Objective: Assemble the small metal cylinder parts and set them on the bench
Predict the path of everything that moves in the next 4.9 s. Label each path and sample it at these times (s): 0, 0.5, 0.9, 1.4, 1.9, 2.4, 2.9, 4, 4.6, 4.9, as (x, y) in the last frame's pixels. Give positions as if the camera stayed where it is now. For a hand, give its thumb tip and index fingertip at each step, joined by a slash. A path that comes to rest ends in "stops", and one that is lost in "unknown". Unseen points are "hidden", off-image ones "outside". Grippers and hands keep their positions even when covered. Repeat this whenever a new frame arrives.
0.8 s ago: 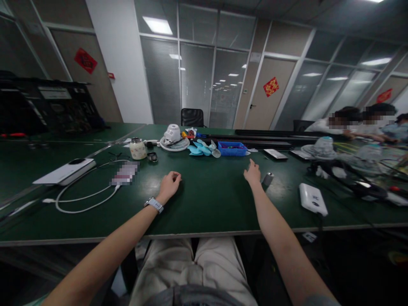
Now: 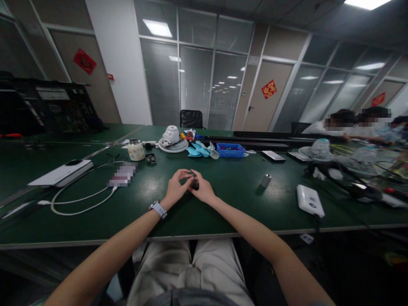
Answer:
small metal cylinder: (194, 182) (193, 183) (192, 180) (244, 168) stops
small metal cylinder: (266, 181) (266, 181) (266, 181) (266, 181) (266, 181) (266, 181) (266, 181) hidden (193, 182) (191, 181)
tiny dark screw: hidden hidden hidden hidden (182, 183) (195, 176) (246, 162) hidden hidden hidden
left hand: (192, 179)/(191, 173) (192, 176)/(186, 170) (186, 179)/(179, 174) (186, 183)/(182, 177) (172, 174)/(178, 178) (173, 175)/(177, 180) (173, 176)/(177, 181) (175, 177)/(179, 181) (193, 177)/(192, 171) (187, 174)/(184, 167)
right hand: (188, 188)/(191, 169) (187, 189)/(191, 171) (188, 188)/(193, 170) (239, 170)/(248, 163) (189, 184)/(187, 176) (200, 175)/(196, 173) (248, 163)/(246, 160) unknown

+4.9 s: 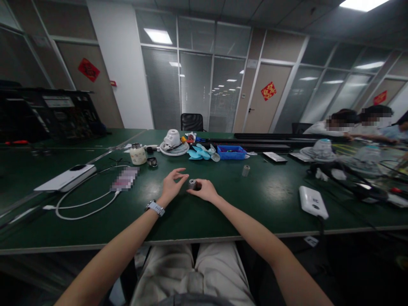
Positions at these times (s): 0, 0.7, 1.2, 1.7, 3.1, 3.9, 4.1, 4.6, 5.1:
small metal cylinder: (245, 171) (245, 171) (245, 171) (245, 171) (245, 171) (245, 171) (224, 173) (199, 183) (195, 183)
small metal cylinder: (193, 184) (236, 181) (265, 178) stops
tiny dark screw: hidden hidden (184, 186) (212, 168) hidden hidden hidden hidden hidden
left hand: (188, 177)/(185, 170) (188, 187)/(187, 182) (177, 177)/(181, 182) (175, 179)/(180, 182) (178, 180)/(179, 188) (180, 180)/(181, 188) (188, 179)/(189, 181) (197, 180)/(196, 175) (192, 175)/(185, 172)

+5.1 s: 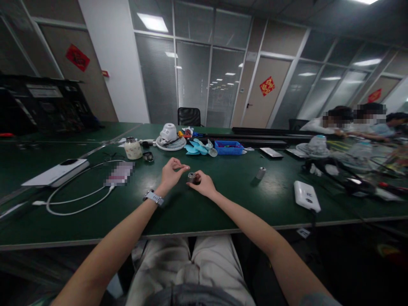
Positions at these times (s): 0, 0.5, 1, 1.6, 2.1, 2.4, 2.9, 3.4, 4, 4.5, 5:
small metal cylinder: (192, 178) (201, 175) (242, 167) stops
small metal cylinder: (261, 173) (261, 173) (261, 173) (261, 173) (261, 173) (261, 173) (261, 173) (263, 172) (203, 176) (189, 179) (192, 179)
tiny dark screw: (189, 168) hidden hidden (190, 179) (244, 161) (242, 161) hidden hidden hidden hidden hidden
left hand: (189, 170)/(182, 167) (187, 185)/(184, 178) (185, 178)/(182, 176) (176, 170)/(174, 172) (176, 172)/(174, 173) (177, 172)/(175, 174) (177, 173)/(175, 174) (178, 174)/(176, 174) (188, 177)/(183, 171) (187, 171)/(182, 166) (184, 182)/(181, 173)
right hand: (188, 184)/(193, 177) (198, 180)/(203, 174) (237, 165)/(249, 158) (194, 177)/(193, 176) (246, 162)/(244, 159) (244, 161)/(242, 159) (245, 163)/(242, 161) (256, 172)/(265, 167) (200, 182)/(205, 177) (184, 187)/(189, 182) (190, 186)/(195, 180)

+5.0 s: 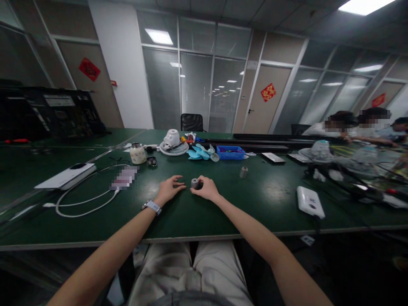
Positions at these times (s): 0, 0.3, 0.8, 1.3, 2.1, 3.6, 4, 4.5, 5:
small metal cylinder: (244, 172) (244, 172) (244, 172) (244, 172) (244, 172) (202, 180) (194, 184) (191, 183) (250, 169)
small metal cylinder: (194, 184) (237, 176) (268, 178) stops
tiny dark screw: hidden hidden hidden (182, 186) (268, 172) hidden hidden hidden hidden
left hand: (186, 186)/(183, 178) (186, 187)/(183, 178) (185, 181)/(182, 177) (174, 172)/(172, 175) (176, 173)/(173, 175) (191, 181)/(187, 175) (191, 178)/(189, 172) (186, 184)/(181, 179) (187, 184)/(183, 180)
right hand: (193, 190)/(198, 184) (234, 181)/(237, 178) (264, 176)/(278, 171) (182, 189)/(184, 183) (271, 172)/(272, 172) (199, 184)/(203, 179) (186, 190)/(192, 182) (186, 190)/(192, 183) (243, 171)/(248, 171)

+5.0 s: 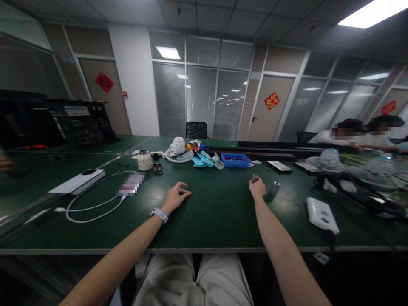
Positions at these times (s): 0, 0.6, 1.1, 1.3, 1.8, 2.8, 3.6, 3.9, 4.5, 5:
small metal cylinder: (274, 189) (274, 189) (274, 189) (274, 189) (274, 188) (275, 185) (230, 183) (202, 184) (194, 187) (194, 187)
tiny dark screw: hidden (189, 193) (195, 193) (219, 173) hidden hidden hidden hidden hidden hidden
left hand: (191, 193)/(188, 188) (182, 180)/(180, 182) (183, 181)/(180, 182) (184, 182)/(181, 182) (184, 182)/(182, 184) (185, 185)/(182, 183) (185, 188)/(182, 184) (186, 188)/(183, 184) (194, 187)/(191, 182) (193, 179)/(193, 178)
right hand: (249, 180)/(254, 180) (202, 187)/(204, 178) (197, 193)/(194, 192) (223, 176)/(219, 173) (264, 175)/(263, 171) (267, 184)/(282, 181) (224, 188)/(233, 179) (209, 194)/(207, 185) (199, 197)/(197, 188) (192, 195)/(195, 189)

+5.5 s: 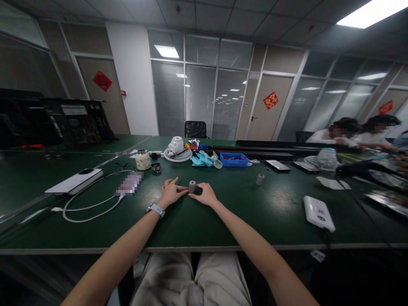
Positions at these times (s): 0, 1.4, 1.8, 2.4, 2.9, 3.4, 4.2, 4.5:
small metal cylinder: (192, 187) (210, 183) (234, 177) (243, 177) (251, 177) stops
tiny dark screw: hidden (187, 190) (187, 190) (187, 190) (185, 191) (250, 165) (251, 168) hidden
left hand: (188, 190)/(186, 188) (180, 184)/(180, 186) stops
right hand: (189, 195)/(194, 187) (206, 191)/(207, 179) (229, 181)/(233, 175) (240, 177)/(251, 169) (186, 194)/(184, 191) (253, 168)/(252, 165) (255, 172)/(254, 169) (255, 172)/(257, 167)

